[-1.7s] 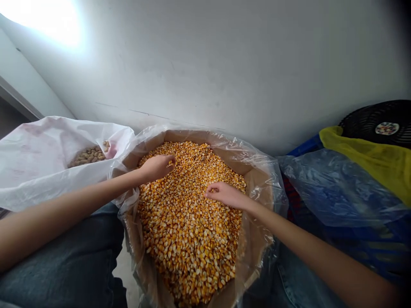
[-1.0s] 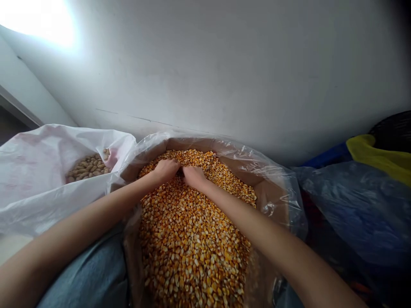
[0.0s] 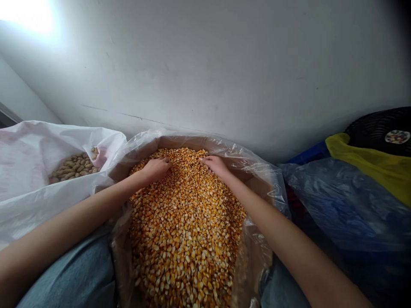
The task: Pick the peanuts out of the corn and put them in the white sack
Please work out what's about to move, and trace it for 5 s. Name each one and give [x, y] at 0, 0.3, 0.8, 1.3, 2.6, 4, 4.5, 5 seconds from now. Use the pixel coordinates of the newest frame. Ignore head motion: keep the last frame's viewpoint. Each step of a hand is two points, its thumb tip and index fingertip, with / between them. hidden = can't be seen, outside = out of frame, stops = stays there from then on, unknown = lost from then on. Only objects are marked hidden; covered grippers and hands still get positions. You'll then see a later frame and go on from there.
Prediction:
handful of peanuts: [207, 162] [216, 160] hidden hidden hidden hidden [229, 169] [232, 166]
left hand: [170, 171]/[169, 170] [172, 157]/[171, 163] [169, 148]/[170, 158] [167, 149]/[170, 155] [161, 148]/[162, 152] [165, 163]/[164, 155] [179, 169]/[181, 170] [174, 183]/[173, 181]
right hand: [200, 159]/[203, 164] [213, 148]/[214, 157] [191, 168]/[191, 164] [194, 164]/[194, 164] [211, 170]/[215, 169] [212, 167]/[214, 167] [222, 160]/[227, 167] [226, 157]/[232, 165]

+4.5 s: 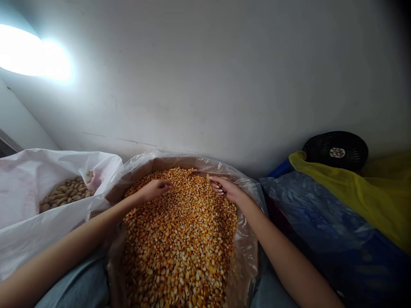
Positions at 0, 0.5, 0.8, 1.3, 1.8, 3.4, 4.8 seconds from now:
left hand: [172, 188]/[174, 189] [168, 202]/[167, 201] [176, 199]/[178, 196] [151, 188]/[148, 190] [144, 164]/[146, 175] outside unknown
right hand: [210, 178]/[215, 183] [213, 175]/[219, 181] [214, 175]/[216, 180] [216, 175]/[214, 177] [216, 173]/[211, 175] [72, 115]/[73, 127] [171, 221]/[174, 225]

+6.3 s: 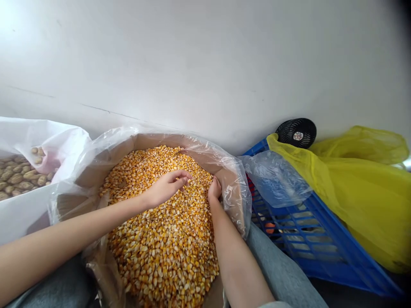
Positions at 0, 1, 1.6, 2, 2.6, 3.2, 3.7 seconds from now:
left hand: [188, 179]/[192, 181] [188, 181]/[190, 183] [189, 184]/[191, 187] [189, 182]/[189, 186] [177, 161]/[179, 162] [176, 162]/[178, 163] [173, 160]/[175, 161]
right hand: [216, 178]/[213, 176] [212, 174]/[210, 174] [211, 170]/[206, 169] [206, 168]/[202, 166] [195, 154]/[188, 157] [206, 174]/[207, 178] [204, 174]/[207, 177]

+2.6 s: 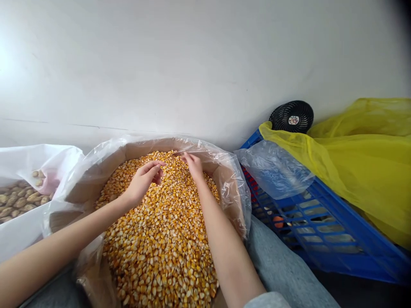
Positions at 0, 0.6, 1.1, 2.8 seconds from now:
right hand: [186, 156]/[181, 160] [204, 175]/[206, 178] [201, 174]/[206, 177] unknown

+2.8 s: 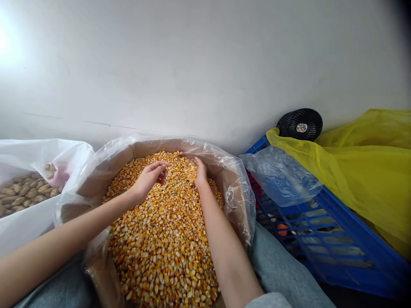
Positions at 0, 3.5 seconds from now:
left hand: [167, 166]/[171, 167] [154, 157]/[158, 155]

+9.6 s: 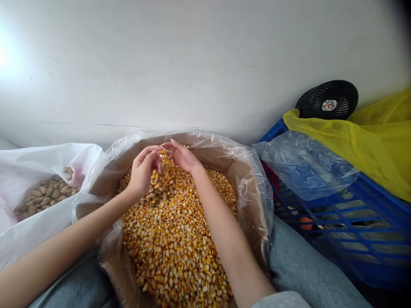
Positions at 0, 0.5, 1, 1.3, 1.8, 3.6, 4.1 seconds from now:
left hand: [156, 153]/[162, 152] [156, 153]/[161, 152] [159, 155]/[164, 154] [160, 155]/[165, 154] [162, 157]/[167, 155] [156, 151]/[161, 149] [167, 163]/[173, 162]
right hand: [173, 141]/[165, 145] [198, 160]/[196, 164] [209, 165]/[205, 166] [204, 162]/[201, 162] [199, 161]/[196, 160] [172, 150]/[168, 159] unknown

